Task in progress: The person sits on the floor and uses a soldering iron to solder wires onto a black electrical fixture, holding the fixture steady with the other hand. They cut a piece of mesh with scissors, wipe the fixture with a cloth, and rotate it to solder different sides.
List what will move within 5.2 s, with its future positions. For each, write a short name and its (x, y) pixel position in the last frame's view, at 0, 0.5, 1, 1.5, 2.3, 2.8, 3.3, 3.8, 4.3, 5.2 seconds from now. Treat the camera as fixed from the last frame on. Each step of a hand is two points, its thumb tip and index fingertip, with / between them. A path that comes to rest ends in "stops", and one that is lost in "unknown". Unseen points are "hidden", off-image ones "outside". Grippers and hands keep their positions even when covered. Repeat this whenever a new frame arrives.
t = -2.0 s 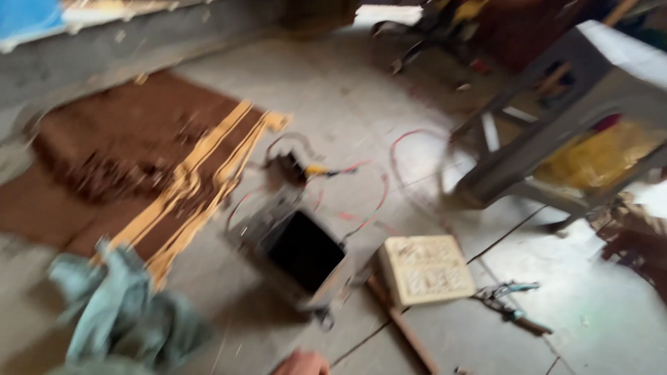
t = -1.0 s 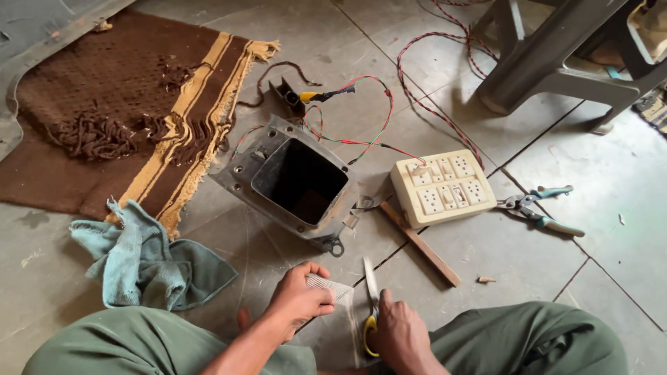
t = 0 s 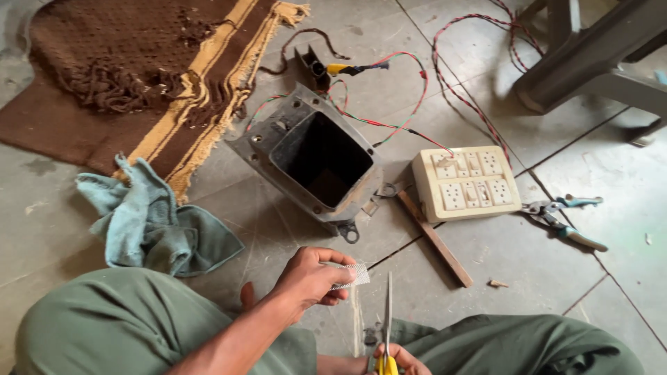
yellow-handled scissors: (387, 346) (378, 340) (376, 340) (378, 340) (381, 343) (416, 329) (404, 330) (397, 350) (399, 348) (420, 291)
wire mesh sheet: (348, 274) (365, 293) (367, 293) (368, 294) (357, 297) (372, 294) (275, 251) stops
tiny mesh snippet: hidden hidden hidden hidden hidden hidden hidden (406, 292) (404, 293) (382, 263)
left hand: (351, 274)/(353, 267) (372, 292)/(371, 287) (375, 292)/(374, 288) (376, 293)/(374, 288) (364, 295)/(362, 286) (371, 294)/(370, 289) (379, 286)/(373, 287) (403, 293)/(403, 285) (402, 294)/(397, 282) (383, 258)/(380, 251)
right hand: (402, 362)/(378, 350) (385, 365)/(372, 345) (383, 365)/(370, 344) (383, 367)/(370, 342) (378, 364)/(376, 352) (428, 338)/(409, 330) (410, 342)/(399, 334) (401, 366)/(394, 351) (404, 366)/(396, 352) (436, 276)/(432, 265)

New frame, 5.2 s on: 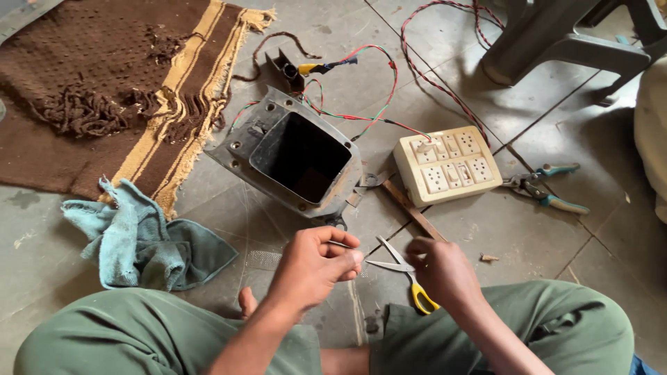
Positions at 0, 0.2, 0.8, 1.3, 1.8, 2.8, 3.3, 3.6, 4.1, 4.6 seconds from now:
black plastic fixture housing: (292, 160) (292, 160) (292, 160) (292, 160) (292, 160) (284, 157) (282, 155) (284, 155) (279, 152) (289, 159)
yellow soldering iron: (308, 69) (308, 69) (308, 69) (308, 69) (308, 69) (308, 69) (308, 69) (305, 68) (454, 97) (460, 216)
tiny mesh snippet: (360, 259) (369, 257) (368, 247) (362, 244) (332, 214) (342, 200) hidden hidden hidden hidden
left hand: (359, 254)/(357, 247) (363, 254)/(359, 244) (366, 247)/(367, 240) (360, 251)/(363, 238) (306, 235)/(301, 229) (317, 221)/(294, 175) (312, 214)/(303, 178) (310, 208)/(306, 180) (322, 213)/(310, 181) (328, 221)/(316, 189)
right hand: (419, 263)/(415, 252) (380, 243)/(371, 238) (373, 253)/(370, 247) (364, 247)/(366, 235) (348, 219)/(339, 211) (346, 202)/(356, 191) (332, 83)/(335, 75) (304, 76)/(305, 59) (467, 91)/(473, 92) (462, 207)/(453, 199)

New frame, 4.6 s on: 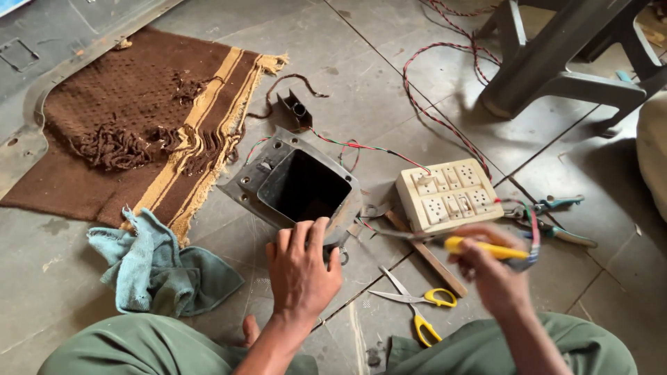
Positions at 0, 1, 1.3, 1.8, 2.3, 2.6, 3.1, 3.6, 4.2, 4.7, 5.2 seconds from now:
black plastic fixture housing: (299, 191) (304, 192) (304, 192) (304, 192) (302, 191) (302, 190) (302, 190) (301, 189) (296, 200) (298, 231) (335, 222)
yellow soldering iron: (469, 247) (431, 252) (431, 252) (432, 250) (431, 249) (431, 247) (431, 249) (429, 249) (460, 233) (493, 255) (470, 307)
left hand: (336, 252)/(324, 220) (341, 257)/(330, 221) (359, 285)/(327, 218) (334, 260)/(331, 214) (313, 239)/(332, 217) (316, 239)/(334, 219) (316, 239)/(332, 220) (315, 239)/(332, 220) (324, 243)/(329, 220) (375, 266)/(335, 243) (338, 230)/(337, 260)
right hand: (469, 239)/(460, 231) (428, 243)/(422, 247) (429, 245)/(422, 245) (430, 248)/(422, 241) (428, 248)/(420, 240) (429, 247)/(421, 239) (429, 248)/(421, 241) (429, 247)/(420, 240) (463, 237)/(453, 224) (495, 247)/(496, 244) (479, 295)/(471, 287)

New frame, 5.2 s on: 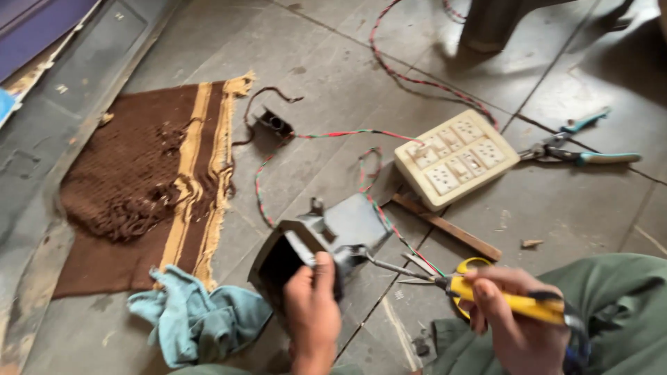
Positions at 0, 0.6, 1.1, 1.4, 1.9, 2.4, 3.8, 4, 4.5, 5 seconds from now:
black plastic fixture housing: (316, 250) (316, 238) (316, 239) (314, 238) (313, 237) (311, 237) (308, 240) stops
yellow soldering iron: (485, 295) (467, 314) (452, 309) (448, 316) (444, 319) (441, 317) (438, 321) (438, 320) (440, 319) (442, 313)
left hand: (322, 256)/(333, 284) (331, 249)/(343, 272) (317, 239)/(326, 277) stops
right hand: (485, 285)/(476, 276) (459, 305)/(455, 293) (449, 303)/(443, 289) (439, 304)/(439, 297) (433, 305)/(438, 302) (431, 306)/(435, 304) (426, 308)/(433, 311) (429, 307)/(435, 311) (429, 306)/(436, 308) (432, 304)/(435, 303)

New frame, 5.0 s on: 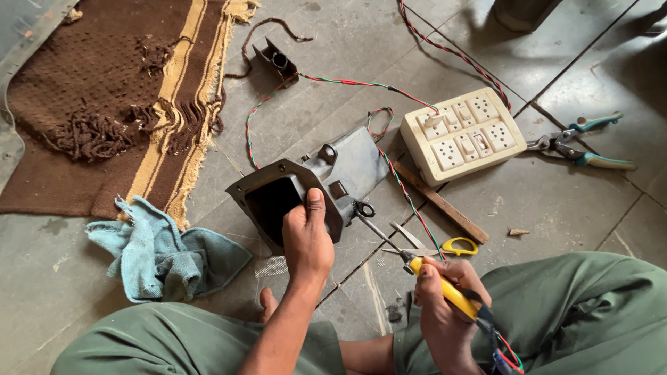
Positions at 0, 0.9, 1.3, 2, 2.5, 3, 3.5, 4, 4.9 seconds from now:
yellow soldering iron: (435, 279) (435, 270) (430, 270) (436, 269) (434, 268) (442, 270) (436, 265) (440, 261) (432, 268)
right hand: (427, 269)/(429, 269) (431, 259)/(429, 258) (423, 260)/(424, 260) (423, 255)/(424, 262) (421, 254)/(423, 260) (435, 259)/(434, 259) (431, 253)/(428, 256) (431, 247)/(430, 253) (420, 255)/(422, 262)

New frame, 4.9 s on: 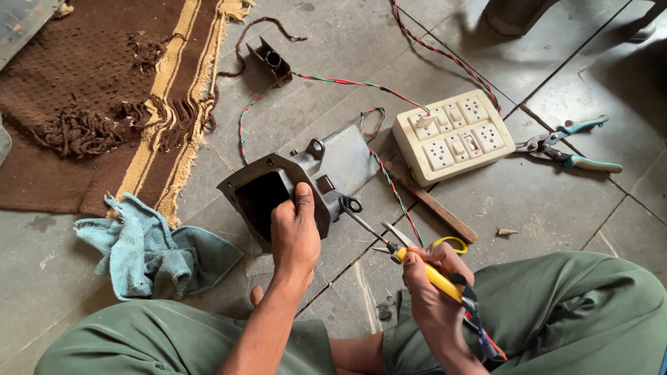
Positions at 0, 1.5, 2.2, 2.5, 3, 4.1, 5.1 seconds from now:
yellow soldering iron: (423, 267) (428, 254) (420, 261) (414, 259) (420, 265) (436, 260) (432, 252)
right hand: (411, 254)/(414, 261) (419, 241)/(420, 245) (412, 252)/(413, 251) (401, 253)/(406, 249) (412, 256)/(409, 253) (428, 250)/(427, 251) (419, 241)/(419, 242)

